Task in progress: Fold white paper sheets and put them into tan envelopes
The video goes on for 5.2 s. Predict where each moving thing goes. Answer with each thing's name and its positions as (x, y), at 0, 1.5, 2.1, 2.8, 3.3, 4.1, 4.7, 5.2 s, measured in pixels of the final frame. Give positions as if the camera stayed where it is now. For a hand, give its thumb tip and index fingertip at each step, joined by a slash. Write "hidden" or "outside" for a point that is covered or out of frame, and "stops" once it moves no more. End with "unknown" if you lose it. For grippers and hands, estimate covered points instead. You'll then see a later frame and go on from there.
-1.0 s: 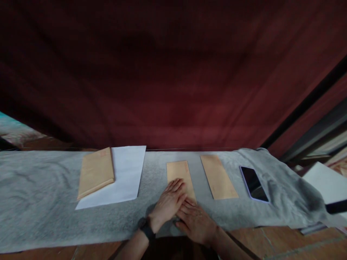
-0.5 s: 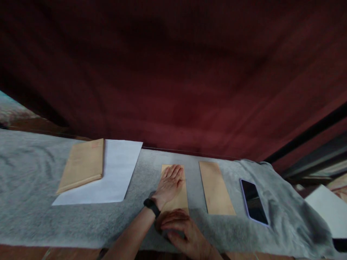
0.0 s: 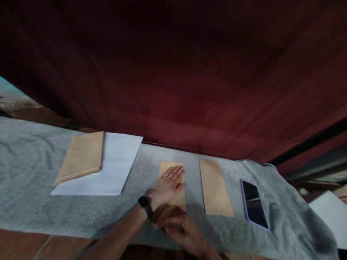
left hand: (183, 185)/(185, 172) (181, 236)/(188, 211) outside/(187, 234) outside/(188, 239) outside/(187, 242) (169, 241)/(175, 227) (160, 251)/(174, 223) (163, 221)/(168, 221)
right hand: (164, 230)/(156, 231) (190, 189)/(179, 188) (163, 198)/(157, 187) (165, 185)/(166, 172) (162, 208)/(159, 191) (171, 218)/(165, 199) (180, 223)/(174, 200) (183, 211)/(177, 198)

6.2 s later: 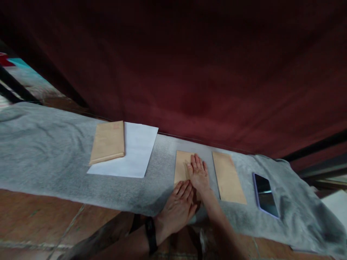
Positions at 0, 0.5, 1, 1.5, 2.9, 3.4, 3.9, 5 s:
left hand: (197, 206)/(196, 190) (187, 175)/(188, 163) (187, 166)/(186, 156) (185, 171)/(183, 159) (193, 203)/(195, 185) (196, 207)/(196, 187) (195, 207)/(196, 188) (182, 199)/(188, 191)
right hand: (189, 166)/(192, 157) (191, 168)/(191, 159) (193, 171)/(193, 162) (198, 179)/(198, 167) (194, 176)/(194, 165) (196, 183)/(195, 171) (197, 190)/(196, 177) (196, 203)/(199, 183)

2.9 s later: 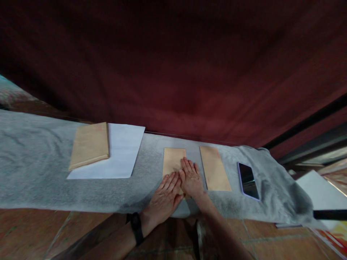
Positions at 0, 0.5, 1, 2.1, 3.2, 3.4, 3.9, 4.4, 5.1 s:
tan envelope: (175, 170) (175, 170) (175, 170) (175, 170) (209, 154) (218, 164) (215, 167) stops
left hand: (181, 197)/(182, 180) (183, 200)/(183, 182) (183, 200)/(183, 183) (170, 195)/(176, 187) (181, 185)/(196, 178) (180, 188)/(193, 183) (178, 193)/(192, 191) (180, 194)/(193, 194) (181, 195)/(192, 195)
right hand: (181, 172)/(182, 161) (184, 178)/(183, 167) (185, 185)/(184, 172) (184, 197)/(187, 178) (218, 170)/(208, 173) (224, 174)/(221, 176) (223, 182)/(221, 185) (223, 181)/(218, 187) (222, 180)/(218, 181)

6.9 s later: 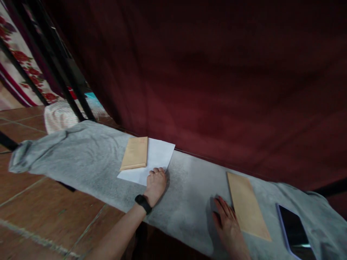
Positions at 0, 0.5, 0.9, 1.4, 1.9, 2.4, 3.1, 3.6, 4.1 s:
white paper sheet: (149, 161) (150, 161) (175, 178) (195, 194) (196, 191) stops
left hand: (162, 174)/(160, 173) (158, 170)/(159, 172) (189, 194)/(192, 195) (208, 216)/(208, 203) (203, 217)/(203, 199) (187, 199)/(188, 184) (194, 207)/(201, 192) (187, 193)/(185, 180) (198, 179)/(199, 170)
right hand: (216, 214)/(214, 200) (214, 212)/(212, 200) (213, 206)/(211, 196) (216, 201)/(216, 191) (212, 201)/(212, 186) (203, 207)/(209, 193) (200, 207)/(202, 192) (207, 203)/(213, 192) (205, 180)/(206, 173)

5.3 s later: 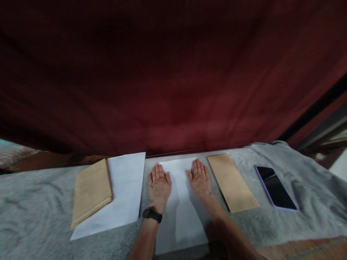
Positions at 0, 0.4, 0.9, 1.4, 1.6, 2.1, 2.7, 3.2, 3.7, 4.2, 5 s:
left hand: (166, 174)/(159, 167) (169, 177)/(163, 166) (178, 176)/(179, 165) (172, 172)/(169, 163) (169, 172)/(165, 164) (162, 178)/(156, 168) (182, 214)/(179, 195) (175, 216)/(168, 197) (175, 219)/(172, 199) (189, 238)/(190, 215) (166, 214)/(164, 199)
right hand: (189, 172)/(195, 162) (193, 177)/(197, 165) (180, 174)/(179, 166) (183, 169)/(186, 160) (187, 169)/(192, 160) (193, 180)/(196, 168) (189, 217)/(190, 196) (198, 216)/(201, 195) (200, 219)/(201, 198) (195, 235)/(194, 212) (207, 214)/(204, 196)

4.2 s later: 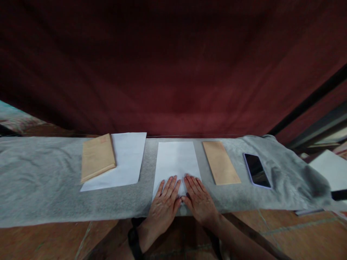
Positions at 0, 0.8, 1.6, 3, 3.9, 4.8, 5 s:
left hand: (178, 199)/(181, 183) (161, 180)/(160, 171) (159, 172)/(156, 174) (153, 176)/(149, 174) (160, 180)/(156, 186) (159, 180)/(154, 186) (169, 175)/(171, 175)
right hand: (184, 197)/(185, 180) (196, 185)/(195, 171) (200, 179)/(197, 170) (196, 180)/(192, 177) (201, 177)/(201, 167) (202, 180)/(199, 172) (198, 178)/(195, 169)

